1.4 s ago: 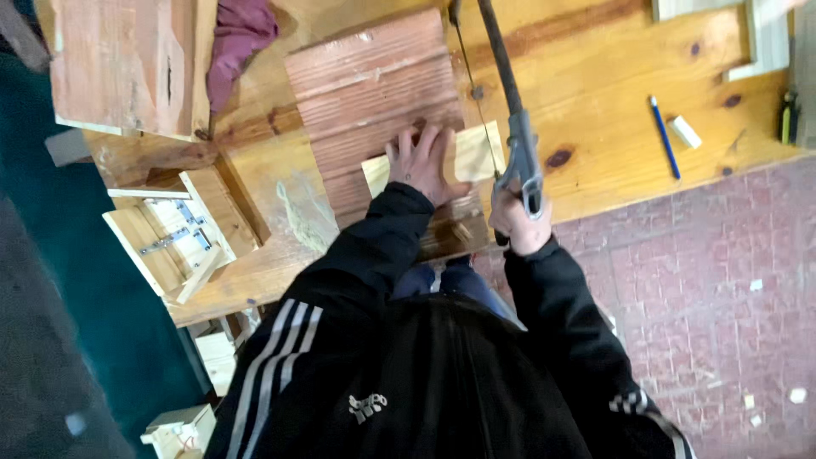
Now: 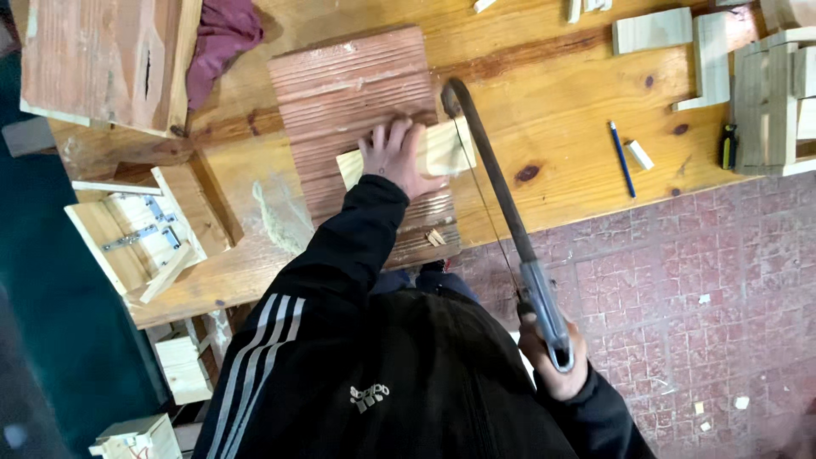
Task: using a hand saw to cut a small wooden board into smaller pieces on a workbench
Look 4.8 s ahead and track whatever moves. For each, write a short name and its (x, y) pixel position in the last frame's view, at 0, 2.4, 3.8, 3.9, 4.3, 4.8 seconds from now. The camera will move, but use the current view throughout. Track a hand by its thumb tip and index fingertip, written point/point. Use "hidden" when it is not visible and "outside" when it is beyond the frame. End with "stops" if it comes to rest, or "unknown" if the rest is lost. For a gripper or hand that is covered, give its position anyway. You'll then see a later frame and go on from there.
hacksaw with grey handle: (513, 223) (480, 147) (477, 169) (477, 172) (481, 160) (466, 150)
left hand: (443, 182)/(419, 132) (407, 148)/(396, 150) (603, 397)/(584, 384) (532, 225)/(529, 232) (411, 152)/(409, 140) (428, 132)/(414, 119)
right hand: (520, 323)/(523, 316) (458, 224)/(466, 227) (454, 248)/(458, 237) (455, 251)/(458, 241) (458, 246)/(460, 238) (448, 237)/(455, 238)

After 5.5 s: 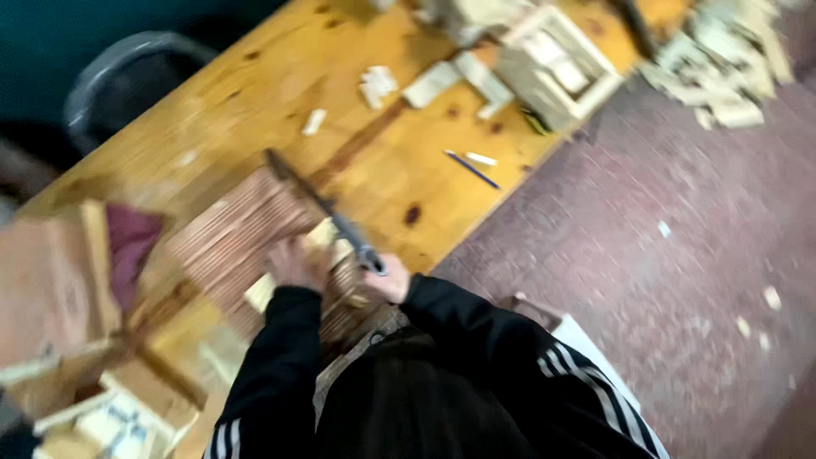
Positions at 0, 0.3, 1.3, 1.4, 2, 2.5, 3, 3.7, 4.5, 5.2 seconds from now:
hacksaw with grey handle: (326, 212) (327, 220) (364, 247) (369, 251) (357, 235) (379, 252) (392, 255) (343, 220) (339, 217) (353, 222)
left hand: (324, 259)/(301, 244) (344, 267)/(307, 237) (344, 273)/(311, 240) (344, 273)/(312, 240) (345, 273)/(311, 242) (344, 270)/(310, 241) (346, 271)/(311, 240) (351, 276)/(318, 244) (347, 267)/(309, 240) (349, 269)/(315, 241)
right hand: (354, 281)/(364, 283) (363, 283)/(374, 282) (398, 314)/(403, 319) (404, 322)/(409, 325) (393, 314)/(400, 311) (418, 330)/(418, 322) (442, 310)/(427, 309) (378, 294)/(387, 303) (385, 294)/(393, 298) (400, 293)/(409, 296)

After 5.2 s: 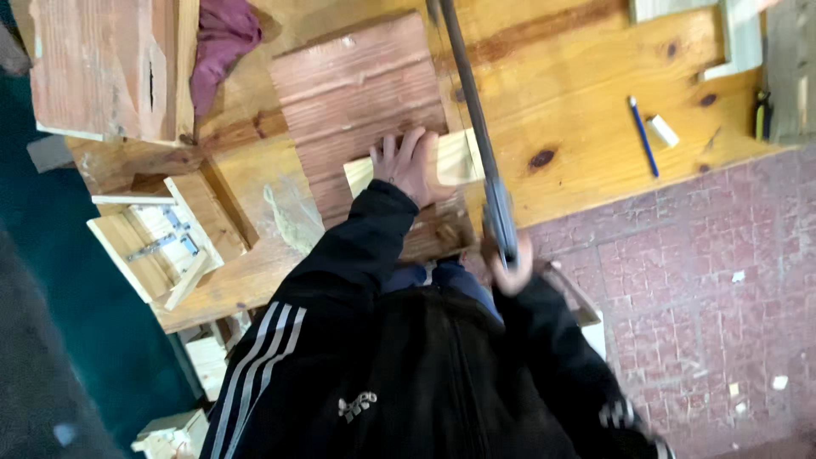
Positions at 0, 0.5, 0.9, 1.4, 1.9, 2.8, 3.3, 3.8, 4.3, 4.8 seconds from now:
hacksaw with grey handle: (482, 135) (476, 126) (488, 155) (491, 132) (517, 237) (487, 117) (480, 103) (521, 121) (476, 136) (484, 161)
small pale wooden board: (414, 167) (412, 168) (413, 165) (419, 171) (421, 169) (420, 182) (416, 178) (412, 180) (408, 206) (414, 209)
left hand: (453, 191)/(432, 139) (449, 190)/(431, 138) (449, 191)/(432, 137) (452, 195)/(437, 141) (455, 190)/(436, 141) (453, 204)/(440, 154) (454, 203)/(437, 152) (438, 201)/(436, 153) (438, 193)/(429, 188) (438, 207)/(432, 190)
right hand: (493, 243)/(500, 250) (479, 236)/(486, 240) (521, 251)/(502, 251) (476, 244)/(483, 245) (533, 339)/(528, 328) (479, 222)/(480, 227) (478, 216)/(483, 224) (493, 222)/(500, 231) (476, 252)/(487, 263) (482, 273)/(497, 282)

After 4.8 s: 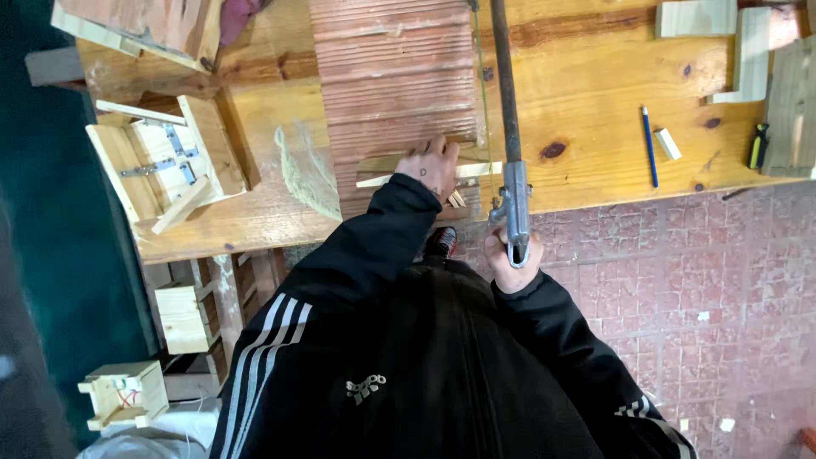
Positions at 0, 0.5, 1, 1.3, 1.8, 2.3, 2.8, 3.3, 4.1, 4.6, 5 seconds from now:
hacksaw with grey handle: (510, 128) (542, 104) (542, 97) (553, 104) (541, 120) (573, 130) (537, 118) (551, 109) (613, 159) (593, 149) (583, 135)
small pale wooden board: (427, 175) (455, 148) (454, 146) (459, 158) (454, 175) (458, 156) (453, 175) (452, 171) (442, 163) (453, 144) (440, 114)
left hand: (450, 177)/(448, 159) (482, 144)/(479, 127) (480, 139)/(479, 126) (478, 139)/(479, 134) (474, 147)/(470, 146) (474, 153)/(471, 151) (479, 150)/(476, 146) (477, 149)/(473, 157) (452, 188)/(459, 144) (462, 155)/(463, 130) (474, 135)/(467, 86)
right hand: (489, 238)/(501, 249) (512, 200)/(515, 211) (522, 183)/(533, 204) (542, 179)/(544, 198) (538, 188)/(543, 212) (576, 215)/(584, 245) (532, 177)/(540, 207) (538, 197)/(535, 208) (582, 270)/(584, 264) (561, 261)/(572, 272) (557, 249)/(567, 265)

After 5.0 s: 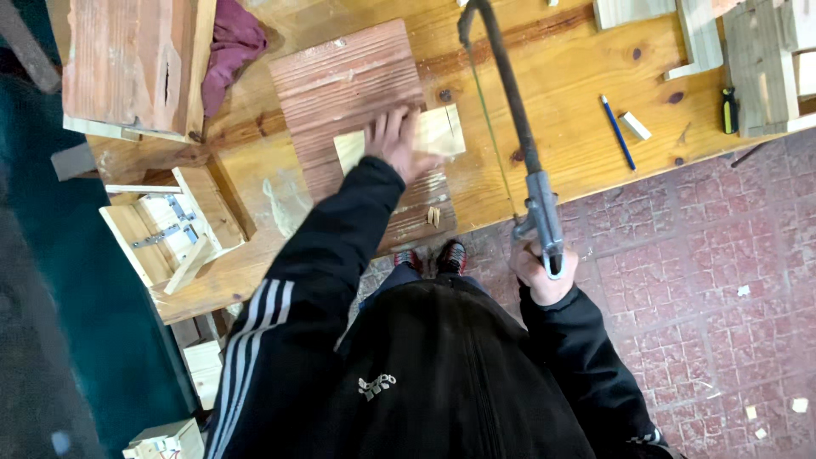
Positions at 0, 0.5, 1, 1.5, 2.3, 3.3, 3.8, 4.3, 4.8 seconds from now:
hacksaw with grey handle: (524, 138) (486, 134) (491, 141) (488, 150) (467, 109) (491, 166) (480, 157) (484, 168) (472, 136)
small pale wooden board: (399, 143) (402, 158) stops
left hand: (435, 155)/(418, 113) (440, 182)/(418, 128) stops
right hand: (524, 248)/(537, 262) (494, 238)/(506, 249) (505, 245)/(511, 253) (495, 254)/(506, 265) (476, 206)/(483, 218) (488, 262)/(494, 266) (485, 254)/(494, 260) (488, 265)/(500, 274) (482, 237)/(487, 235)

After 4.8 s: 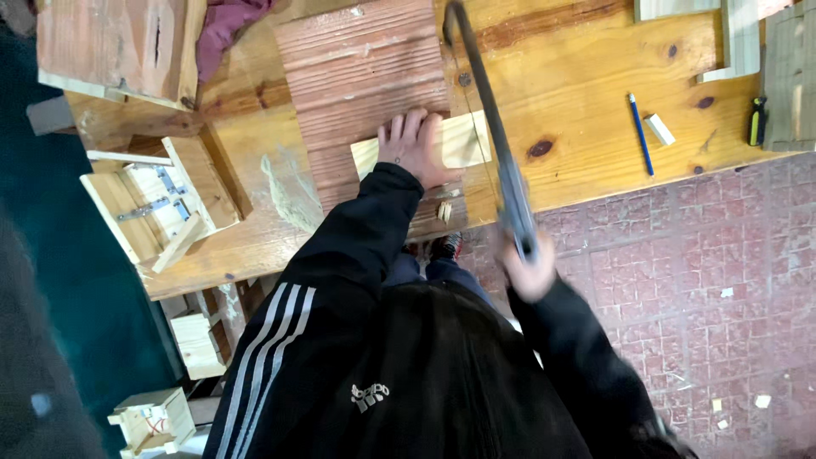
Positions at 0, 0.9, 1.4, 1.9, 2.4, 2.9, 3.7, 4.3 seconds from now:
hacksaw with grey handle: (497, 131) (485, 93) (478, 104) (486, 104) (490, 100) (493, 101) (522, 159) (488, 98)
right hand: (498, 241)/(503, 239) (483, 195)/(485, 200) (484, 202)/(493, 209) (489, 203)/(501, 209) (496, 203)/(505, 205) (495, 266)/(505, 255) (550, 252)/(534, 246) (502, 205)/(501, 204)

